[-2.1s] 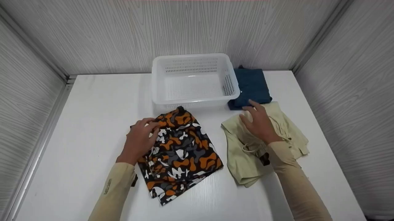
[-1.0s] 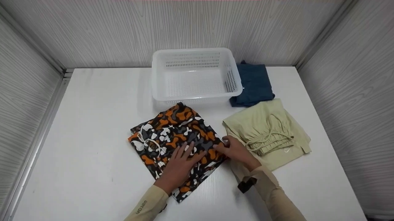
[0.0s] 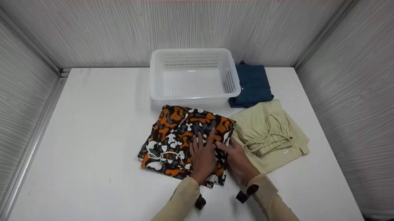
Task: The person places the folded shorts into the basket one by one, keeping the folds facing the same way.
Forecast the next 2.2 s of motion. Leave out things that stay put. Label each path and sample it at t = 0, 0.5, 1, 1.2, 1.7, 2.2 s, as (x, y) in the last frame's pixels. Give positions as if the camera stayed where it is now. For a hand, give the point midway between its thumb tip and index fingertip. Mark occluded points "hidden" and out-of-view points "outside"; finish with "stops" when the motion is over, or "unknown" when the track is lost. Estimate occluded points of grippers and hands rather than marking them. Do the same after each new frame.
orange camouflage shorts: (188, 145) (193, 145) (201, 145) (203, 143) (206, 143) (207, 143)
left hand: (212, 133) (211, 126) (161, 135) (164, 136) (180, 135) (177, 138)
right hand: (218, 136) (215, 134) (225, 130) (227, 127) (228, 129) (232, 129)

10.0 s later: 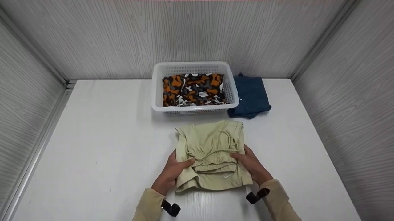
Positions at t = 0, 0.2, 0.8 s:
beige drawstring shorts: (212, 157) (214, 158) (215, 120)
left hand: (187, 148) (187, 149) (187, 115)
right hand: (228, 143) (231, 145) (234, 109)

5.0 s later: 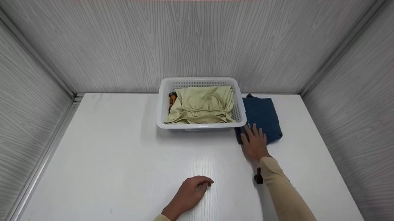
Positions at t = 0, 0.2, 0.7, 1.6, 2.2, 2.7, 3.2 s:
dark blue shorts: (259, 120) (260, 126) (254, 150) (219, 180) (216, 181) (211, 176) (211, 177)
left hand: (209, 179) (211, 174) (210, 172) (190, 159) (193, 169) (183, 165) (186, 167)
right hand: (241, 126) (243, 134) (243, 155) (219, 177) (214, 171) (239, 155) (229, 162)

